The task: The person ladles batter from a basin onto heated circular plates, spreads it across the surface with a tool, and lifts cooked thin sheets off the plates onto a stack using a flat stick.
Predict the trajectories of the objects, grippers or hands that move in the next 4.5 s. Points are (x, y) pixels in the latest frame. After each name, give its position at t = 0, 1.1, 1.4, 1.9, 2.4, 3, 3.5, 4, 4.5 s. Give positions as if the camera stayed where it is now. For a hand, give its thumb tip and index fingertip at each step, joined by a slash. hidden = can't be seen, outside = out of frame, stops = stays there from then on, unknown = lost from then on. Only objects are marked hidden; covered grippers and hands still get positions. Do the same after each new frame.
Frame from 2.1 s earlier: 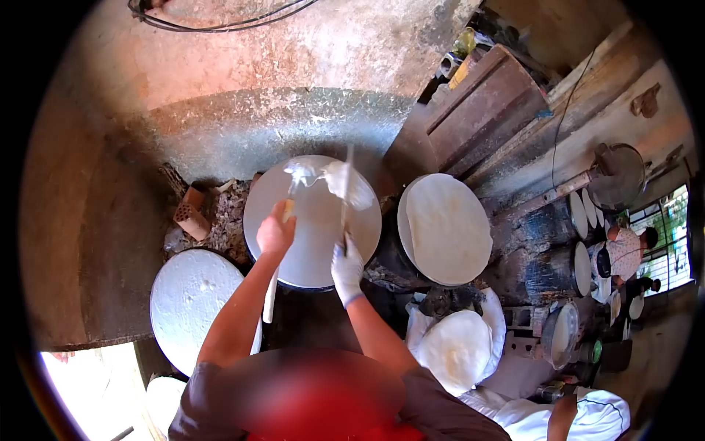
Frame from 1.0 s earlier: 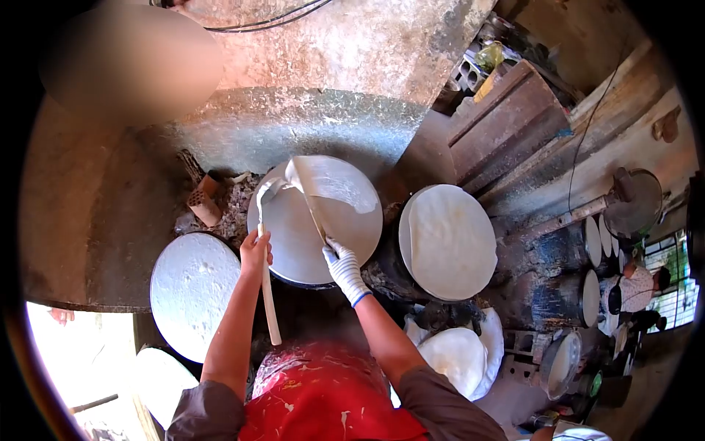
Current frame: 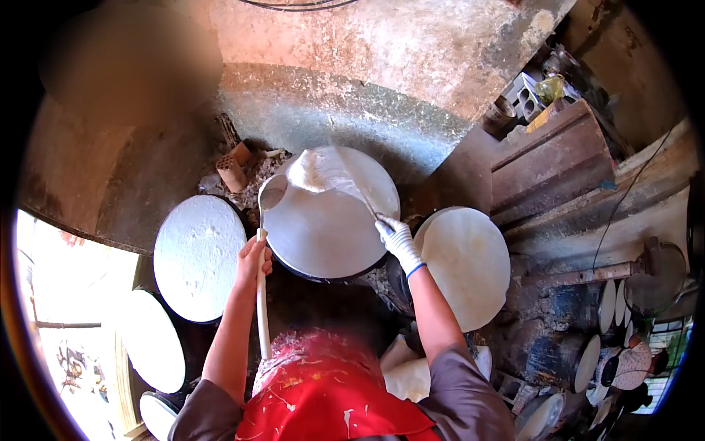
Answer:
long-handled metal ladle: (261, 240) (243, 259) (239, 265) (240, 270) (260, 298) (212, 318) (215, 326) (248, 330) (265, 337)
flat wooden spreading stick: (358, 187) (325, 222) (332, 207) (328, 242) (339, 266) (281, 280) (323, 294) (322, 294) (353, 291)
left hand: (261, 239)/(268, 236) (235, 259)/(248, 258) (234, 264)/(246, 262) (237, 268)/(248, 268) (258, 296)/(270, 296) (205, 319)/(224, 312) (207, 325)/(226, 319) (241, 331)/(259, 324) (257, 340)/(273, 331)
right hand: (372, 228)/(370, 222) (373, 242)/(367, 234) (364, 223)/(360, 215) (385, 255)/(379, 248) (388, 295)/(387, 284) (279, 307)/(275, 303) (321, 334)/(316, 330) (350, 331)/(342, 336) (384, 321)/(377, 329)

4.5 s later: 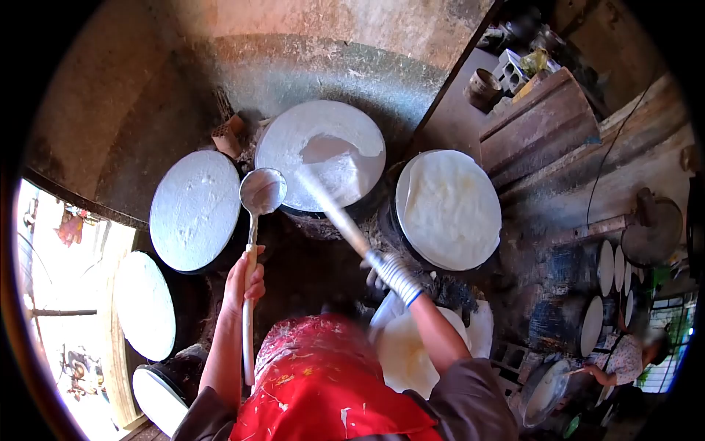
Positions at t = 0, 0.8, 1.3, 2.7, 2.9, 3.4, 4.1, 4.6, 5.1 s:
long-handled metal ladle: (251, 254) (252, 248) (233, 249) (235, 252) (235, 251) (232, 252) (246, 207) (265, 206) (281, 196)
flat wooden spreading stick: (342, 220) (374, 202) (362, 137) (327, 164) (378, 180) (341, 158) (329, 156) (355, 201) (302, 199)
left hand: (243, 254)/(261, 249) (244, 250)/(263, 246) (225, 248)/(244, 244) (224, 253)/(245, 248) (225, 253)/(246, 247) (222, 253)/(242, 244) (239, 203)/(256, 200) (267, 190)/(275, 197) (279, 177)/(285, 179)
right hand: (374, 249)/(369, 263) (389, 236)/(382, 251) (379, 177)/(387, 172) (345, 202)/(350, 189) (372, 223)/(379, 211) (351, 195)/(354, 184) (353, 192)/(354, 182) (371, 241)/(366, 238) (311, 262)/(316, 242)

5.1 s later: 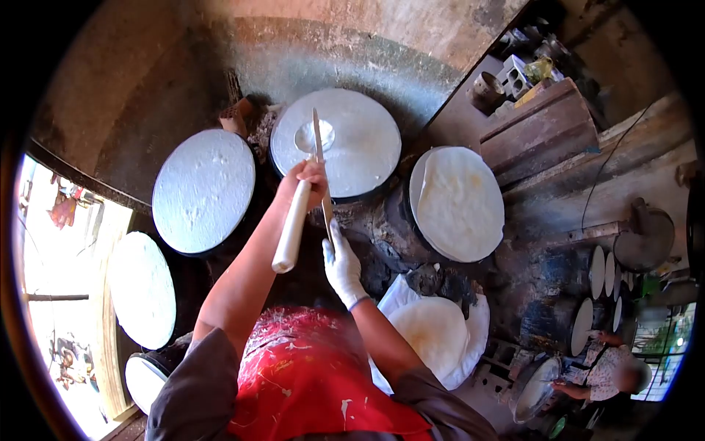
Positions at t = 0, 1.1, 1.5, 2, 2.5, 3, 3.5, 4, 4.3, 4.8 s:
long-handled metal ladle: (306, 176) (258, 225) (279, 226) (292, 231) (352, 261) (287, 258) (223, 260) (198, 331) (227, 414) (266, 433)
flat wooden spreading stick: (324, 182) (425, 152) (504, 145) (520, 387) (471, 336) (418, 282) (347, 200) (300, 182) (191, 329) (235, 425)
thin round cooked sheet: (460, 204) (462, 204) (489, 171) (468, 317) (424, 336) (420, 324) stops
left hand: (304, 157)/(313, 159) (246, 224)/(271, 213) (268, 223)/(296, 217) (283, 222)/(313, 225) (340, 252)/(370, 258) (276, 252)/(302, 251) (213, 260)/(231, 250) (191, 331)/(199, 316) (217, 417)/(219, 406) (259, 431)/(264, 429)
right hand: (329, 245)/(336, 225) (411, 197)/(429, 197) (476, 197)/(480, 204) (488, 372)/(489, 369) (416, 357)/(425, 354) (396, 333)/(406, 323) (363, 228)/(367, 217) (324, 237)/(321, 226) (241, 340)/(230, 328) (244, 417)/(243, 413)

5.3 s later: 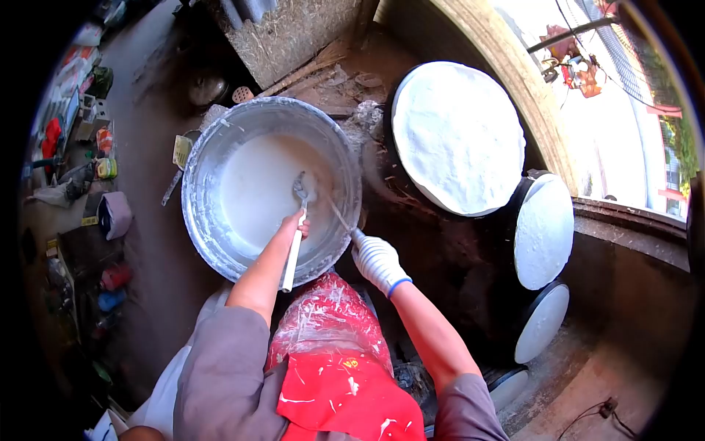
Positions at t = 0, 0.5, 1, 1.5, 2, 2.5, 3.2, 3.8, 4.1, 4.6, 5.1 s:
long-handled metal ladle: (300, 223) (283, 237) (287, 230) (274, 240) (267, 247) (464, 306) outside outside outside outside outside
flat wooden spreading stick: (339, 215) (370, 281) (418, 351) (352, 291) (341, 275) (495, 348) outside outside outside outside outside
left hand: (302, 209)/(304, 215) (276, 222)/(298, 217) (279, 211)/(292, 215) (267, 230)/(279, 231) (263, 243)/(274, 236) (467, 308)/(467, 303) outside outside outside outside outside
right hand: (353, 250)/(353, 238) (410, 351)/(413, 325) (432, 399)/(449, 381) (401, 371)/(411, 342) (401, 357)/(404, 324) (455, 402)/(472, 387) outside outside (419, 440)/outside outside outside

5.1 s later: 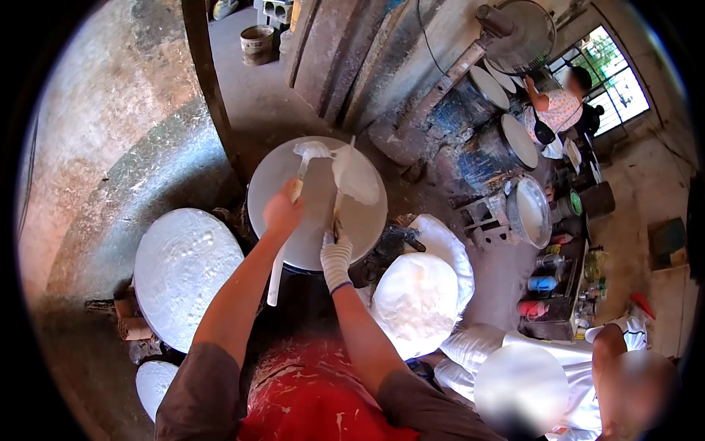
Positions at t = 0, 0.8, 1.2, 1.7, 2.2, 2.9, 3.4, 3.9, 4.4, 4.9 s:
long-handled metal ladle: (294, 195) (269, 218) (267, 231) (263, 252) (258, 266) (256, 280) (265, 292) (292, 307) (263, 329) (265, 336)
flat wooden spreading stick: (342, 192) (347, 198) (363, 172) (354, 164) (347, 159) (309, 211) (342, 232) (339, 250) (273, 268) (358, 282)
left hand: (299, 199)/(294, 179) (278, 215)/(271, 206) (274, 228)/(271, 222) (265, 250)/(264, 245) (260, 265)/(259, 260) (257, 277)/(255, 270) (269, 289)/(267, 283) (302, 308)/(294, 297) (268, 334)/(266, 311) (267, 341)/(269, 322)
right hand: (329, 231)/(337, 219) (352, 229)/(355, 220) (370, 214)/(370, 207) (375, 208)/(373, 200) (373, 190)/(370, 184) (364, 214)/(357, 208) (394, 236)/(388, 227) (381, 275)/(378, 262) (284, 296)/(277, 302) (367, 313)/(356, 314)

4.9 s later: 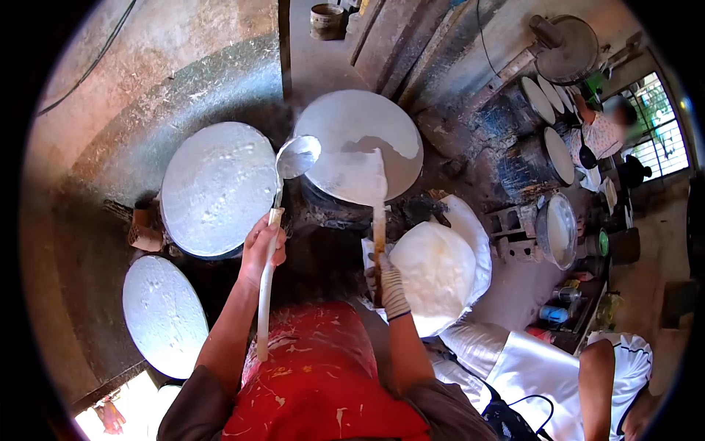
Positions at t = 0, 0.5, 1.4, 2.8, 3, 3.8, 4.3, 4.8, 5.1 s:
long-handled metal ladle: (274, 223) (303, 217) (333, 232) (331, 234) (326, 240) (316, 244) (323, 183) (333, 201) (337, 174)
flat wooden spreading stick: (379, 220) (344, 214) (387, 219) (411, 164) (406, 169) (385, 175) (387, 180) (370, 206) (363, 207)
left hand: (275, 225)/(283, 213) (297, 216)/(307, 209) (330, 231)/(338, 225) (328, 234)/(338, 226) (322, 241)/(332, 233) (311, 243)/(323, 235) (325, 176)/(329, 183) (335, 189)/(338, 197) (338, 151)/(351, 153)
right hand: (380, 253)/(369, 255) (373, 249)/(364, 259) (430, 237)/(425, 248) (421, 195)/(424, 180) (410, 208)/(412, 196) (397, 225)/(399, 212) (426, 205)/(421, 194) (386, 239)/(374, 237) (376, 263)/(381, 244)

